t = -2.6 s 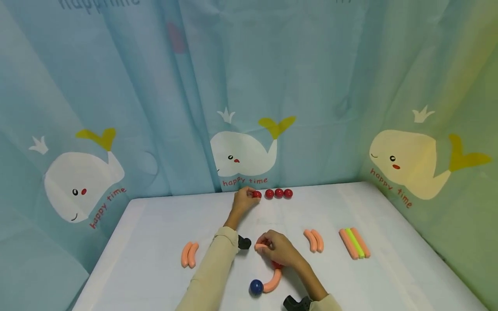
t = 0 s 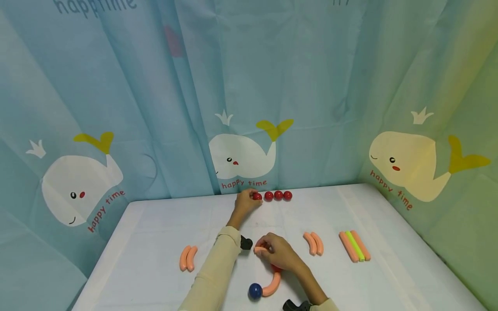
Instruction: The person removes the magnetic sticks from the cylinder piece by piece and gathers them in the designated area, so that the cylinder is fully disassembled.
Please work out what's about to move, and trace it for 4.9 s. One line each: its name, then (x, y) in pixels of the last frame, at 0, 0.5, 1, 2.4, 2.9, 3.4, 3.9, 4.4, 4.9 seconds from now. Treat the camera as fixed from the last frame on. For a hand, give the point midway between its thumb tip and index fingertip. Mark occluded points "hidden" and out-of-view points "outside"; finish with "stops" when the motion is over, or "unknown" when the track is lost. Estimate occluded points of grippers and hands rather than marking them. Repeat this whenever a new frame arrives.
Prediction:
curved pink magnetic stick: (263, 251) (263, 251) (263, 251) (256, 250) (247, 252) (245, 253) stops
red magnetic ball: (277, 268) (277, 268) (277, 268) (271, 257) (261, 251) stops
curved pink magnetic stick: (274, 285) (274, 285) (274, 285) (273, 278) (275, 269) stops
blue magnetic ball: (255, 291) (255, 291) (255, 291) (259, 289) (271, 284) (274, 280) stops
left hand: (269, 197) (265, 196) (261, 217) (258, 244) (259, 248) (257, 252) stops
right hand: (266, 250) (265, 250) (265, 248) (277, 259) (269, 252) (265, 250) stops

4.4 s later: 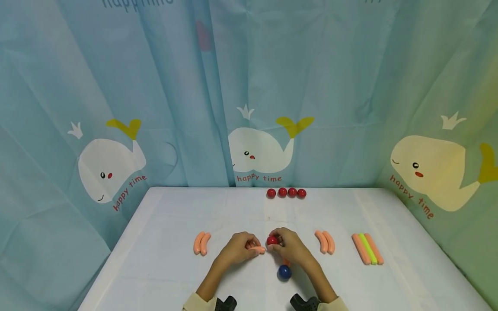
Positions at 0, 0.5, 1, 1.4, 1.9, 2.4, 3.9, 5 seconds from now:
curved pink magnetic stick: (257, 250) (256, 248) (254, 245) (233, 233) (194, 229) (189, 238) stops
left hand: (269, 251) (271, 249) (268, 246) (249, 228) (209, 226) (201, 233) (203, 232) (214, 218)
right hand: (278, 242) (278, 242) (279, 242) (279, 242) (279, 242) (279, 242) (278, 241) (287, 249)

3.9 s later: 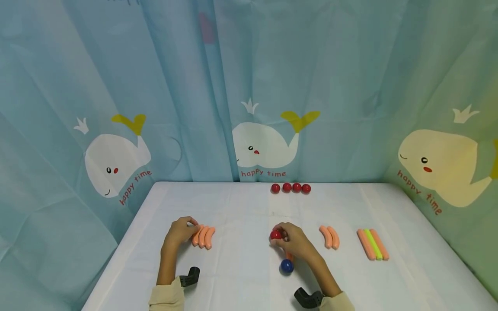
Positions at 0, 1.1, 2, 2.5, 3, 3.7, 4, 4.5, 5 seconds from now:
red magnetic ball: (276, 236) (275, 238) (266, 242) (263, 243) (258, 241) (256, 236) (257, 226) (263, 201) (263, 192)
curved pink magnetic stick: (289, 255) (287, 248) (279, 243) stops
left hand: (208, 227) (219, 213) (271, 241) (274, 244) (269, 243) (267, 237) (269, 228) (274, 202) (275, 193)
right hand: (282, 237) (291, 244) (285, 243) (282, 243) stops

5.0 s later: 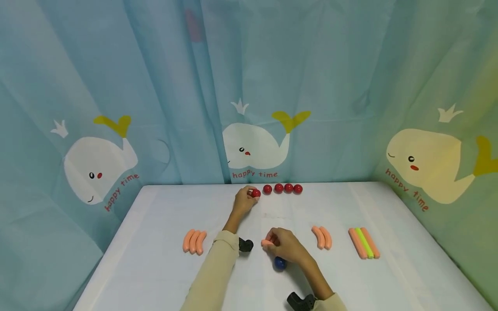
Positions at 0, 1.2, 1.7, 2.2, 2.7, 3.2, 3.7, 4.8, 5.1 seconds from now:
curved pink magnetic stick: (268, 244) (268, 244) (269, 244) (268, 244) (267, 244) (269, 243) (270, 241) (271, 233) (269, 234)
blue magnetic ball: (279, 263) (280, 263) (280, 264) (279, 264) (279, 263) (279, 262) (277, 262) (260, 246) (256, 243)
left hand: (267, 194) (269, 189) (268, 190) (262, 192) (264, 206) (267, 226) (260, 237) stops
right hand: (274, 245) (274, 245) (274, 245) (274, 245) (274, 244) (275, 243) (279, 240) (284, 228) (281, 232)

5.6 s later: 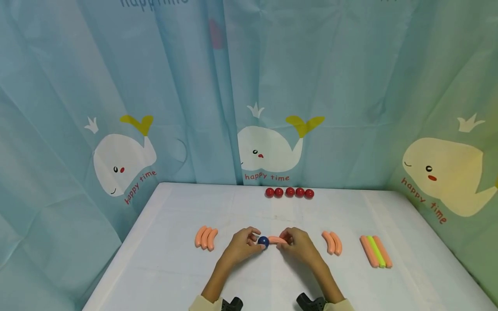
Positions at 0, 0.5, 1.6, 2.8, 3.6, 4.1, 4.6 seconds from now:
blue magnetic ball: (263, 243) (262, 242) (262, 243) (256, 221) (259, 193) stops
left hand: (272, 241) (274, 242) (274, 243) (269, 220) (269, 192) stops

